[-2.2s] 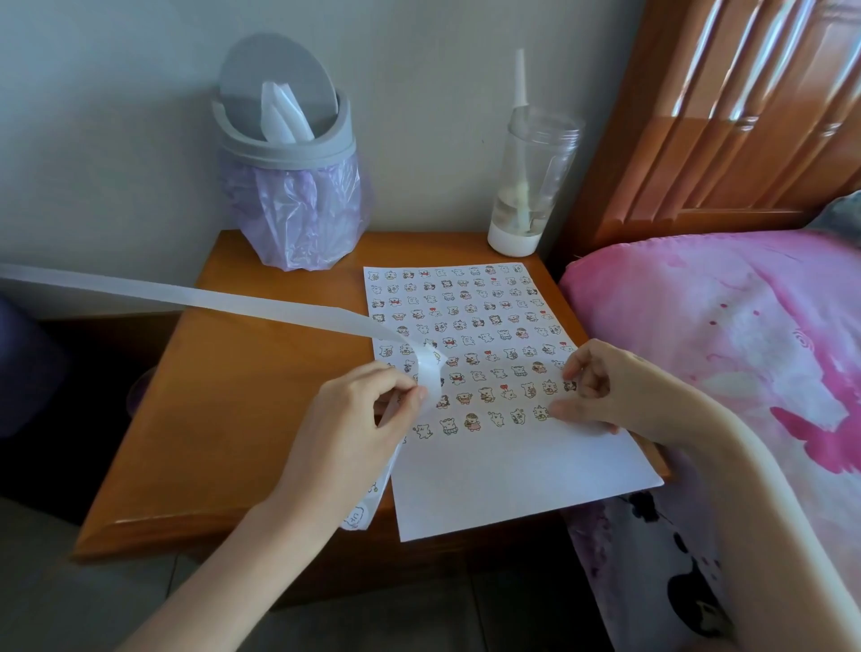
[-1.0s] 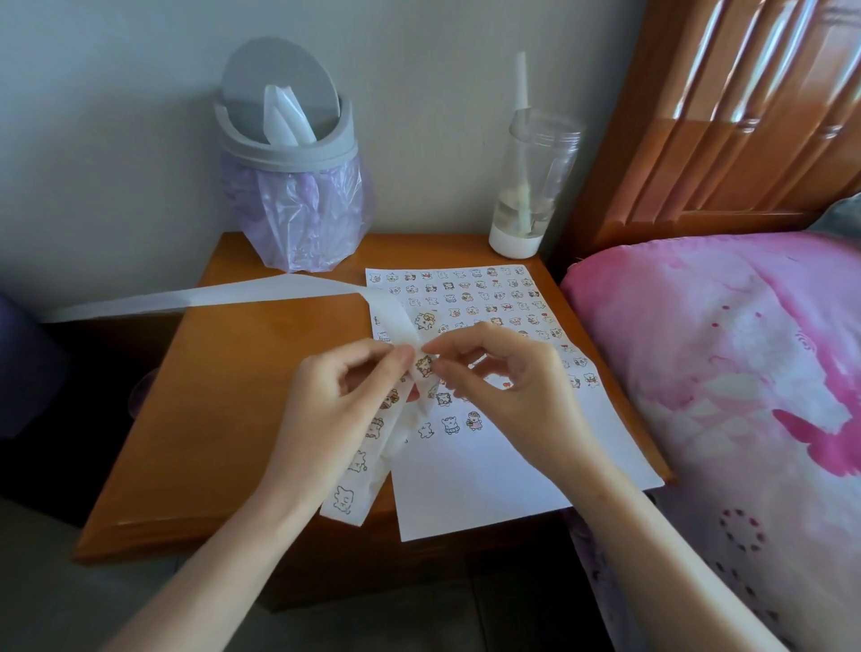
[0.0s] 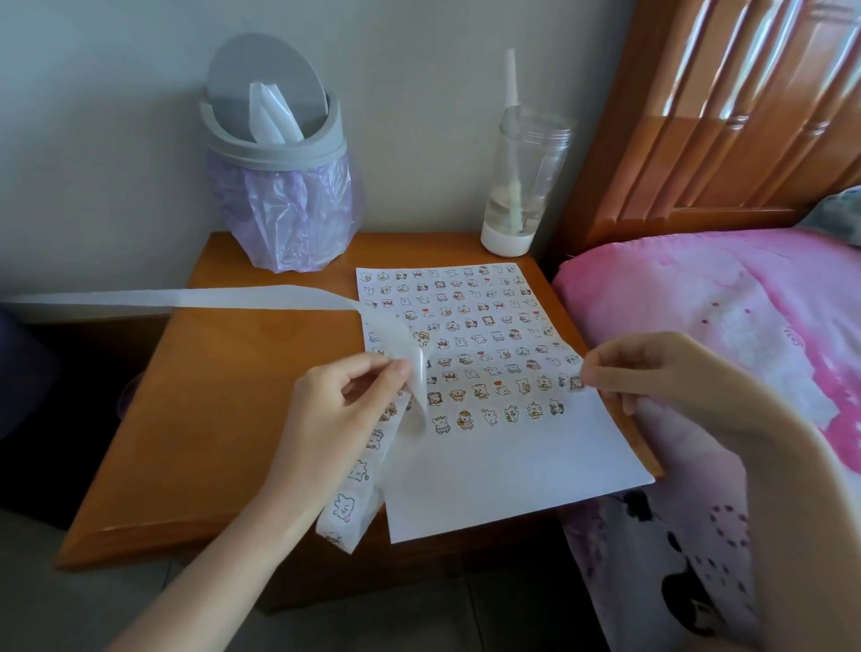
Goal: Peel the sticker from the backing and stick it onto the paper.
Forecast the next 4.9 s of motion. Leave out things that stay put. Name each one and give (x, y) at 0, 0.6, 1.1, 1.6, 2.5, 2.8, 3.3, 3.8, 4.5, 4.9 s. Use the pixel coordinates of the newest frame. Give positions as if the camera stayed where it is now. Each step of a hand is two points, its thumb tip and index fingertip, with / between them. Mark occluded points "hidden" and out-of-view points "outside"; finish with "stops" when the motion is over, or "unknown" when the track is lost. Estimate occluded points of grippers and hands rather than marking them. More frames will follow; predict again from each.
long sticker backing strip: (414, 366) (419, 382) (420, 383) (420, 383) (420, 385) (420, 385) (411, 364) (412, 353) (417, 367) (419, 372)
square dark cartoon sticker: (576, 383) (581, 402) (578, 405) (576, 406) (575, 402) (566, 411) stops
left hand: (411, 367)/(425, 379) (417, 378)/(429, 390) (417, 380)/(426, 393) (417, 381)/(426, 392) (418, 383)/(425, 397) (417, 384)/(426, 395) (406, 361)/(424, 369) (393, 341)/(424, 363) (423, 374)/(432, 377) (421, 373)/(435, 383)
right hand: (577, 375)/(575, 383) (573, 390)/(571, 394) (570, 393)/(571, 395) (569, 395)/(571, 399) (557, 386)/(573, 379) (559, 385)/(574, 378) (495, 346)/(485, 343) (435, 382)/(438, 363) (430, 382)/(427, 373) (431, 387)/(434, 387)

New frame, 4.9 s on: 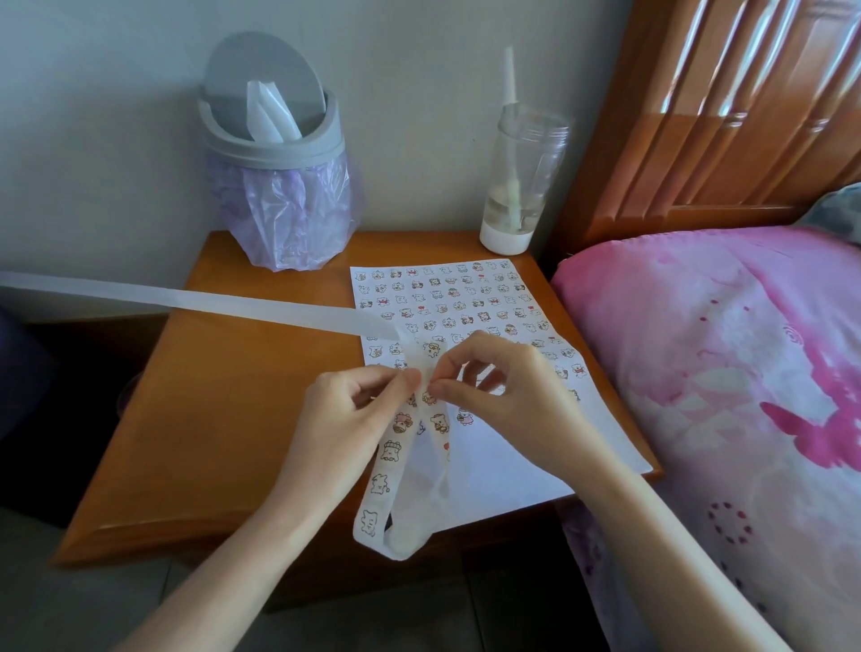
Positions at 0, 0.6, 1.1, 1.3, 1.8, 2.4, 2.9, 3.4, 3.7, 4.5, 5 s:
long sticker backing strip: (417, 370) (421, 383) (413, 385) (413, 384) (413, 384) (413, 385) (414, 385) (414, 386) (414, 386) (415, 384) (394, 355)
small round cartoon sticker: (429, 395) (574, 375) (584, 402) (580, 405) (580, 407) (578, 408) (578, 408) (579, 409) hidden hidden hidden
small cartoon animal sticker: (440, 422) (433, 430) (422, 428) (421, 426) (422, 427) (422, 426) (423, 428) (425, 429) (424, 429) (427, 430) (407, 390)
left hand: (419, 371)/(433, 380) (415, 383)/(430, 393) (403, 381)/(415, 390) (403, 381)/(417, 386) (404, 381)/(415, 386) (404, 382)/(413, 394) (404, 382)/(416, 391) (404, 381)/(415, 391) (405, 381)/(413, 387) (407, 381)/(419, 395) (381, 347)/(399, 362)
right hand: (429, 385)/(432, 385) (573, 370)/(572, 376) (578, 392)/(579, 403) (573, 395)/(574, 404) (573, 398)/(573, 404) (570, 399)/(572, 402) (568, 399)/(572, 402) (569, 407)/(582, 384) (557, 408)/(579, 389) (569, 404)/(580, 391) (418, 369)/(417, 359)

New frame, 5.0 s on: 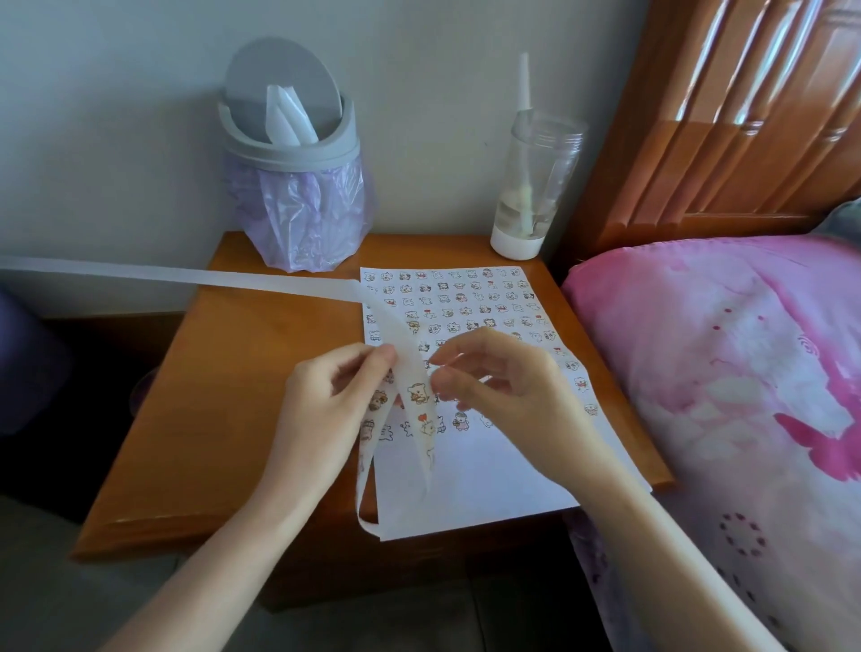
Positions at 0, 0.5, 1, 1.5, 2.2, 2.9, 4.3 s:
long sticker backing strip: (406, 358) (400, 352) (392, 350) (381, 348) (372, 366) (365, 384) (369, 388)
small cartoon animal sticker: (418, 393) (410, 388) (405, 385) (396, 386) (394, 376) (396, 455) (391, 461)
cartoon sticker with red heart: (426, 423) (421, 418) (414, 415) (404, 414) (383, 420) (369, 433) (370, 438)
small cartoon bear sticker: hidden hidden hidden hidden (386, 452) (368, 464) (369, 469)
left hand: (394, 349)/(412, 365) (388, 336)/(415, 366) (398, 355)/(412, 373) (388, 355)/(400, 377) (375, 355)/(381, 383) (366, 372)/(382, 400) (373, 377)/(384, 406)
right hand: (430, 372)/(429, 362) (421, 379)/(417, 372) (411, 380)/(405, 367) (398, 379)/(394, 367) (398, 375)/(402, 377) (396, 444)/(398, 440) (387, 434)/(406, 413)

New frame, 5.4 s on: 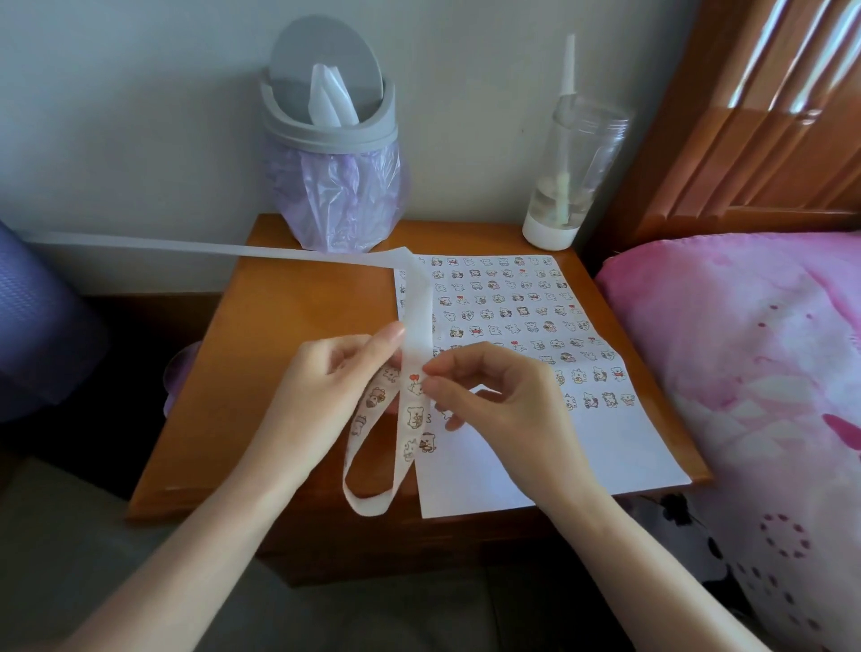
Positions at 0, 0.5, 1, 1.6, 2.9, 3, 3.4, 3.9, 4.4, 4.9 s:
long sticker backing strip: (417, 347) (421, 350) (422, 351) (416, 363) (414, 372) (415, 373) (414, 374) (414, 375) (414, 373) (404, 344)
cartoon sticker with red heart: (416, 384) (418, 382) (416, 385) (439, 382) (454, 441) stops
small cartoon bear sticker: (414, 417) (412, 415) (409, 416) (408, 420) (409, 426) (409, 426) (409, 427) (409, 429) (409, 427) (408, 389)
left hand: (403, 329)/(420, 369) (421, 353)/(426, 373) (416, 351)/(419, 365) (408, 356)/(416, 381) (410, 366)/(418, 388) (409, 366)/(419, 388) (410, 366)/(421, 390) (412, 366)/(419, 390) (412, 368)/(419, 390) (398, 327)/(411, 348)
right hand: (423, 385)/(421, 374) (424, 379)/(421, 371) (417, 376)/(421, 375) (441, 376)/(443, 379) (450, 428)/(456, 430) (451, 426)/(456, 428) (431, 432)/(467, 399) (442, 412)/(468, 403) (439, 411)/(470, 399) (422, 379)/(431, 374)

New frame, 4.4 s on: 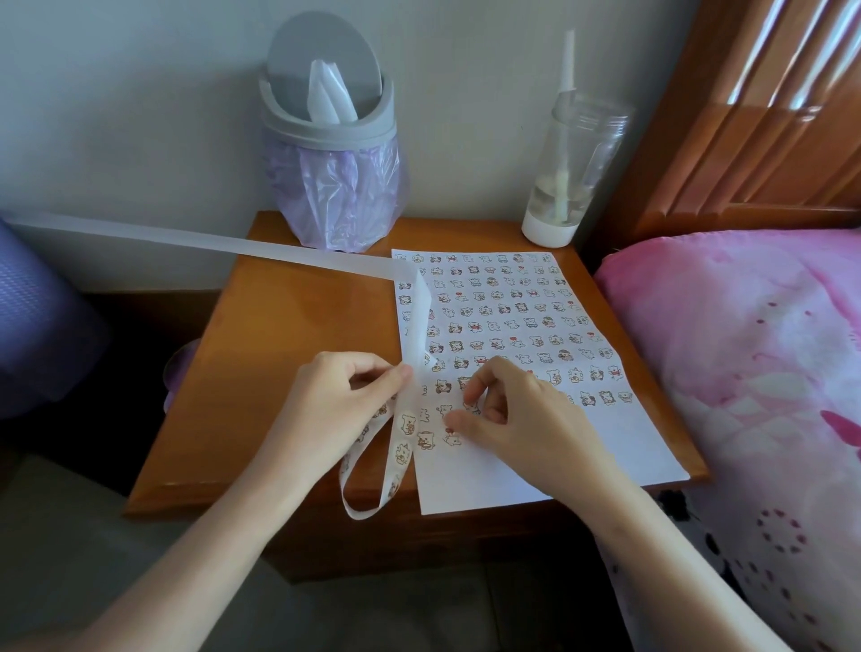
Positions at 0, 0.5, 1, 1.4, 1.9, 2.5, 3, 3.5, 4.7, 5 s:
long sticker backing strip: (413, 370) (402, 340) (417, 344) (415, 346) (420, 356) (414, 370) stops
small cartoon bear sticker: (408, 423) (406, 385) (426, 374) (426, 380) (424, 388) (489, 402) (479, 430) stops
round-faced cartoon sticker: hidden (408, 418) (431, 405) (435, 408) (436, 412) (425, 417) stops
left hand: (410, 364)/(418, 386) (396, 323)/(409, 344) (425, 346)/(438, 371) (424, 357)/(439, 370) (415, 353)/(427, 390) (408, 362)/(422, 394) (413, 366)/(421, 400) (411, 367)/(419, 401) (412, 366)/(421, 402) (408, 361)/(416, 396)
right hand: (437, 407)/(469, 395) (420, 375)/(429, 370) (434, 372)/(428, 359) (430, 375)/(425, 362) (431, 383)/(428, 377) (487, 390)/(484, 396) (476, 419)/(479, 423) (475, 417)/(482, 423) (467, 405)/(491, 403) (472, 381)/(485, 391)

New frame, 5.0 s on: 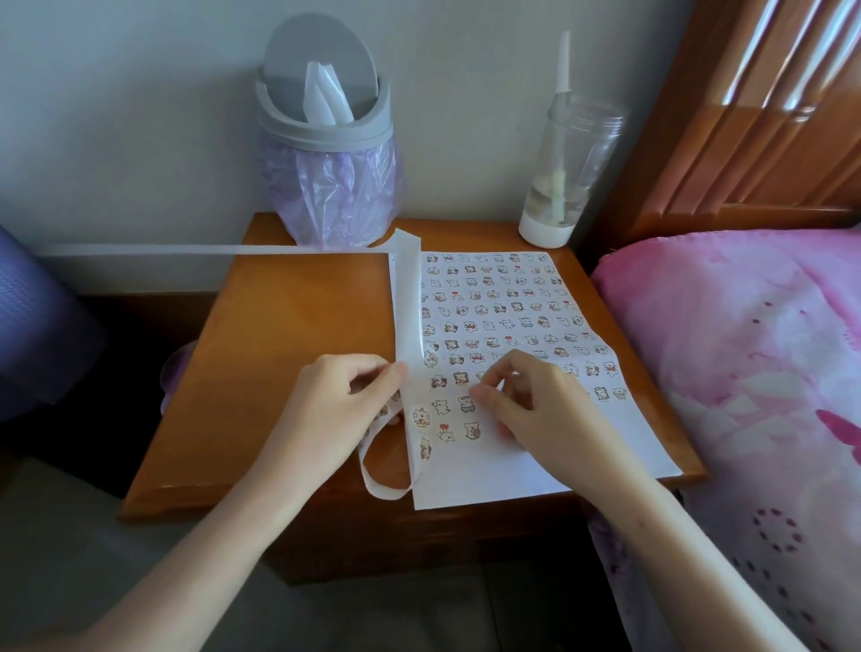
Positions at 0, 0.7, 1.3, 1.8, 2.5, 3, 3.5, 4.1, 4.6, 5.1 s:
long sticker backing strip: (412, 371) (421, 343) (423, 353) (427, 368) (429, 383) (428, 383) (428, 384) (426, 383) (427, 383) (422, 359)
round-faced cartoon sticker: (421, 417) (435, 374) (434, 382) (455, 368) (500, 425) (497, 426) (497, 428) (496, 428) (495, 430) hidden
left hand: (405, 362)/(413, 397) (407, 333)/(434, 368) (426, 360)/(441, 368) (421, 363)/(434, 377) (419, 377)/(433, 389) (418, 375)/(433, 389) (420, 377)/(435, 390) (420, 378)/(435, 391) (420, 377)/(434, 391) (416, 358)/(428, 364)
right hand: (469, 382)/(482, 392) (447, 372)/(443, 364) (437, 381)/(437, 369) (455, 369)/(461, 368) (494, 412)/(495, 413) (491, 410)/(494, 414) (491, 412)/(495, 415) (493, 406)/(509, 385) (474, 428)/(504, 389) (441, 394)/(442, 373)

